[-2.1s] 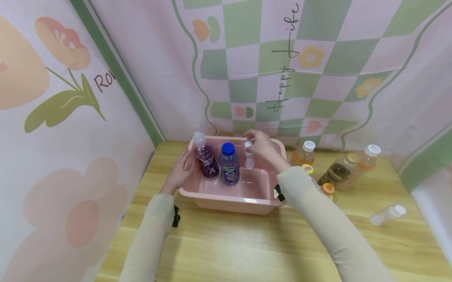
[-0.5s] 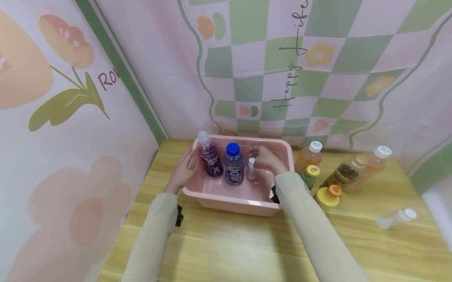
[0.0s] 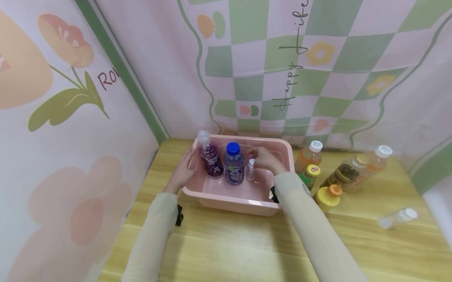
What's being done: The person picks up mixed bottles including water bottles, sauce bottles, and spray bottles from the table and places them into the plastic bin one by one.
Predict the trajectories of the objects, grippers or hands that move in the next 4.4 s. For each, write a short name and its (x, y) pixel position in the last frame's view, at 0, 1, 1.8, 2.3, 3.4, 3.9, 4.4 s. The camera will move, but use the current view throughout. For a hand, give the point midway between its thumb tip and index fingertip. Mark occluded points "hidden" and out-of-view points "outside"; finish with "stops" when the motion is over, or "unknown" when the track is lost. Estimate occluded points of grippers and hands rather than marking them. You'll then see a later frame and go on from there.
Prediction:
right hand: (261, 160) (259, 160) (261, 153) (268, 145) (370, 135) (410, 150) (425, 174)

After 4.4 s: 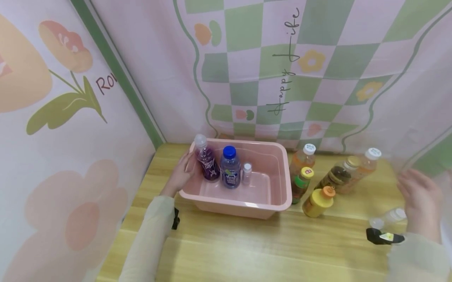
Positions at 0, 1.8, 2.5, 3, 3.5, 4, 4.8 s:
small clear bottle with white cap: (388, 219) hidden hidden hidden (386, 202) (396, 187) (386, 173)

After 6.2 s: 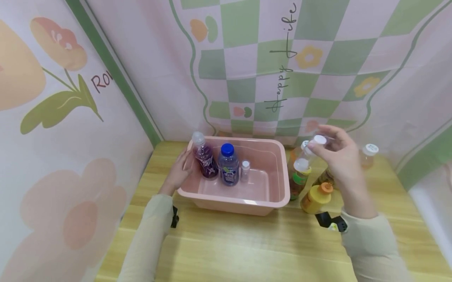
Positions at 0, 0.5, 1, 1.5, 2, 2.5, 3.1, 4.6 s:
small clear bottle with white cap: (309, 154) (281, 152) (265, 153) (259, 154) (256, 158) (255, 161) (254, 164) (254, 169)
right hand: (321, 137) (289, 134) (272, 137) (265, 140) (264, 146) (262, 151) (260, 154) (262, 160)

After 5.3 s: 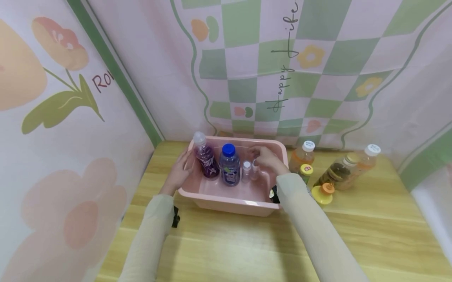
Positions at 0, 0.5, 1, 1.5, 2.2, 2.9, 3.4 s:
right hand: (261, 158) (263, 148) (268, 131) (292, 113) (367, 114) (383, 134) unknown

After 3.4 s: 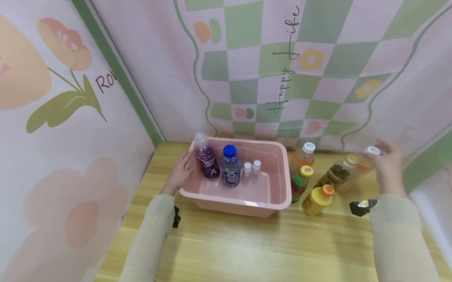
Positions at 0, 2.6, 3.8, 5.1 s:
pale orange drink bottle with white cap: hidden hidden (284, 150) (232, 168)

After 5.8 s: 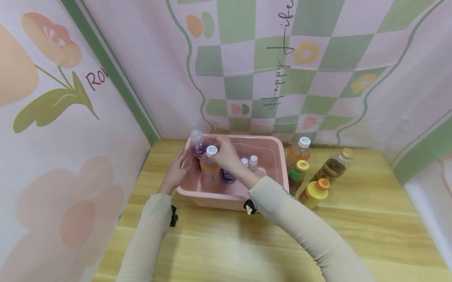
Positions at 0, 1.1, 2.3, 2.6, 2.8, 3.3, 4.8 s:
pale orange drink bottle with white cap: (210, 169) (205, 175) (201, 173) stops
right hand: (218, 148) (211, 156) (224, 149) (239, 139) (251, 133) (286, 125) (356, 143)

